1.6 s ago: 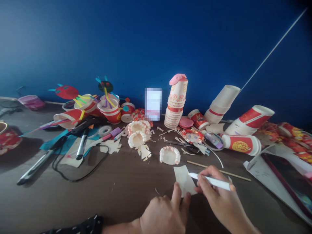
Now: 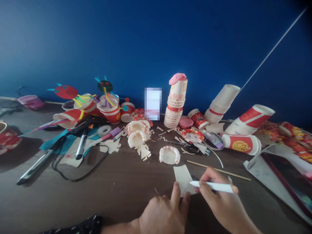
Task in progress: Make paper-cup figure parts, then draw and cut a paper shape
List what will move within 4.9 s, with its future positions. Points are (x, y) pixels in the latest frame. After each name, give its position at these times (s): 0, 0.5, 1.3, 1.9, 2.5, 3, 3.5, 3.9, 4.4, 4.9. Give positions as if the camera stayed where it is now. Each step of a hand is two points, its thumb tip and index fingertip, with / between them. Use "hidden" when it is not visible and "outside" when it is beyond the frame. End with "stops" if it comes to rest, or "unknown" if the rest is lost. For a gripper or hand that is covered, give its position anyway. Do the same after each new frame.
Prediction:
white marker with orange end: (214, 187) (213, 187) (210, 189) (227, 184) (214, 177) (212, 177) (212, 178) stops
right hand: (201, 180)/(204, 190) (199, 180)/(203, 191) (196, 182)/(199, 192) (209, 173)/(208, 175) (200, 173)/(202, 179) (198, 173)/(200, 178) (198, 172)/(200, 179) (199, 173)/(201, 179) (198, 174)/(199, 178) (199, 174)/(201, 181)

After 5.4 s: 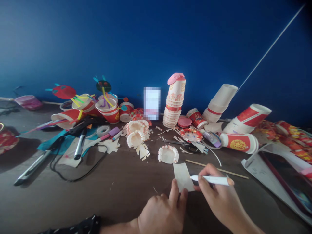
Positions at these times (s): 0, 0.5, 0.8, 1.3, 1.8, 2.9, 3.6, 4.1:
white marker with orange end: (212, 180) (212, 182) (212, 181) (211, 178) (221, 183) (208, 181) stops

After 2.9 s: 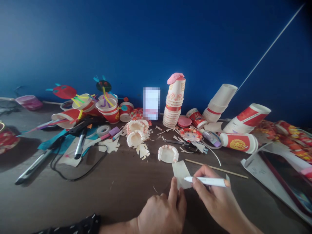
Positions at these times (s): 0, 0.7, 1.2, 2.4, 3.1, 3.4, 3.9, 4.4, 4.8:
white marker with orange end: (207, 181) (208, 181) (207, 182) (203, 190) (209, 182) (212, 179) (213, 178) (211, 178) (208, 179)
right hand: (193, 178)/(197, 185) (194, 177)/(199, 184) (193, 178)/(198, 186) (189, 185)/(193, 194) (195, 179)/(201, 188) (198, 176)/(204, 186) (199, 175)/(205, 186) (197, 174)/(202, 184) (195, 175)/(201, 184)

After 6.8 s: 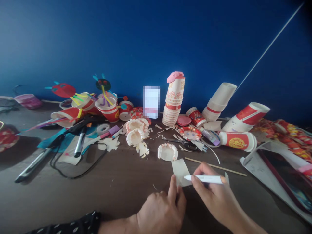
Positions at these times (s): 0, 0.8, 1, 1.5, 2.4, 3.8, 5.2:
white marker with orange end: (205, 179) (207, 183) (207, 183) (205, 185) (205, 185) (206, 184) (208, 176)
right hand: (192, 176)/(198, 183) (194, 180)/(199, 188) (194, 180)/(200, 188) (192, 182)/(198, 190) (192, 182)/(197, 190) (193, 180)/(198, 189) (197, 173)/(200, 182)

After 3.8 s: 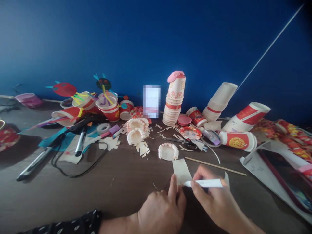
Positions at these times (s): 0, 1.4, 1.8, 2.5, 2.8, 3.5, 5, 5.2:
white marker with orange end: (206, 183) (208, 175) (208, 176) (208, 178) (208, 178) (211, 176) stops
right hand: (193, 179)/(198, 188) (197, 172)/(200, 181) (195, 173)/(199, 181) (197, 176)/(201, 185) (197, 177)/(202, 185) (201, 176)/(206, 184) stops

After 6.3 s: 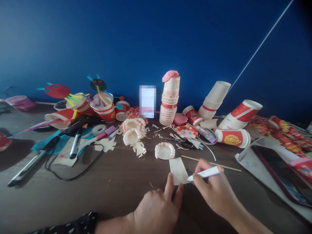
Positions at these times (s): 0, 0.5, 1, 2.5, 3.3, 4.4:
right hand: (195, 173)/(199, 181) (196, 172)/(199, 180) (195, 172)/(199, 180) (195, 172)/(198, 179) (197, 171)/(201, 180) (189, 171)/(193, 178)

